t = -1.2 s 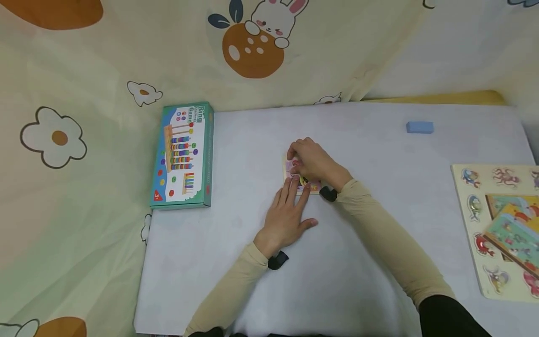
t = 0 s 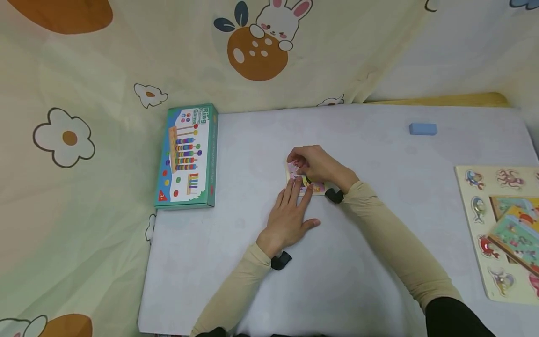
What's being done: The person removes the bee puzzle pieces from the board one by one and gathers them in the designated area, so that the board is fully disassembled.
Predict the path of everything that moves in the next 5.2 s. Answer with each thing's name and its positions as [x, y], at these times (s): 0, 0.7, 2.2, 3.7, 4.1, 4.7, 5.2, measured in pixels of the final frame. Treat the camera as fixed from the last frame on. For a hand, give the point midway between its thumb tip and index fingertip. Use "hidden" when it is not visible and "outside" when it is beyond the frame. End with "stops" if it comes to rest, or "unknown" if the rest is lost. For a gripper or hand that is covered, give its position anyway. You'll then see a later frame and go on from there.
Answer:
pink corner puzzle piece with red mark: [297, 165] [308, 152] [346, 139] stops
right hand: [297, 166] [312, 149] [350, 138] [304, 169] [303, 166] [306, 167] [307, 161]

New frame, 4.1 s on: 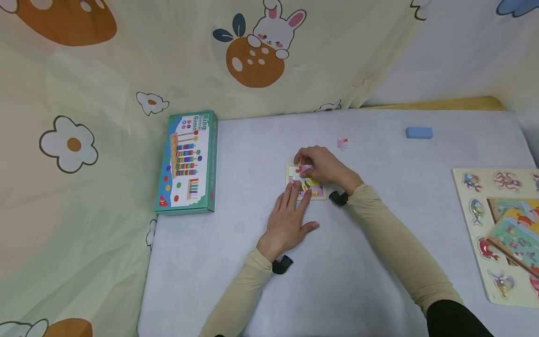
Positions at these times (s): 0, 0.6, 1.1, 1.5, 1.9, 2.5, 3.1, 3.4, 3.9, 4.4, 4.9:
pink and red edge puzzle piece: [305, 169] [304, 169] [306, 163] [315, 155] [344, 144] [363, 141] stops
right hand: [301, 171] [304, 172] [305, 165] [318, 157] [349, 144] [369, 139] [367, 140] [366, 139] [322, 167] [316, 173] [316, 174]

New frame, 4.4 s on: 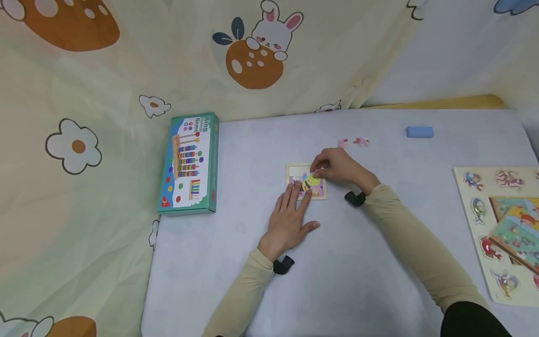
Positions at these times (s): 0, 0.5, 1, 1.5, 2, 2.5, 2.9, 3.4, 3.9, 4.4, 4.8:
pink corner puzzle piece with yellow spot: [317, 171] [318, 170] [318, 168] [316, 169] [319, 167] [348, 149] [373, 142] [384, 141] stops
right hand: [316, 174] [316, 174] [316, 170] [316, 171] [321, 166] [352, 147] [376, 139] [387, 139] [387, 139] [388, 139] [359, 141]

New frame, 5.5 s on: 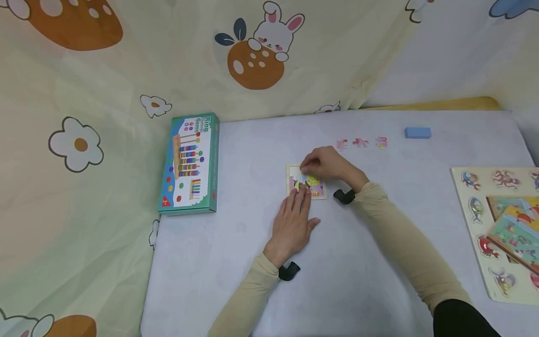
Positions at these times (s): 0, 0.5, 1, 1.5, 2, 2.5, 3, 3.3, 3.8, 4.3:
pink puzzle piece with bee tail: [296, 183] [296, 182] [296, 182] [302, 169] [321, 159] [337, 158] [345, 158] [344, 158] hidden hidden
right hand: [305, 170] [300, 180] [300, 179] [306, 166] [325, 158] [343, 155] [351, 156] [350, 157] [341, 158] [313, 169]

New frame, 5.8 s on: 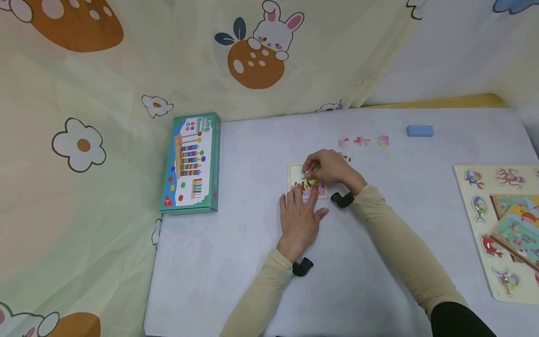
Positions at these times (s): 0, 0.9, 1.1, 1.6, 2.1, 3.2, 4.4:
puzzle piece with striped bee body: [308, 182] [309, 181] [312, 175] [338, 162] [359, 158] [367, 156] [366, 157]
right hand: [308, 176] [310, 174] [313, 167] [339, 153] [364, 150] [372, 157] [324, 177]

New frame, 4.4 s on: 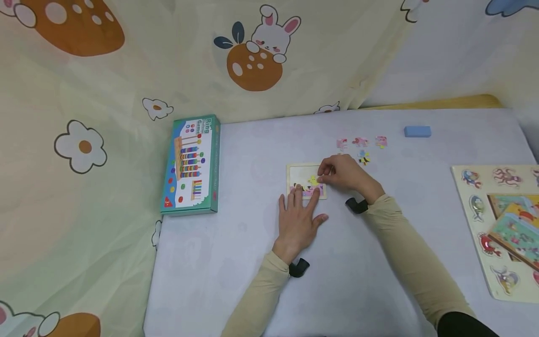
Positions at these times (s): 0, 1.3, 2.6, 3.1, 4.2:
puzzle piece with yellow bee face: [315, 181] [327, 167] [382, 158] stops
right hand: [322, 178] [335, 161] [391, 157] [387, 157] [301, 184]

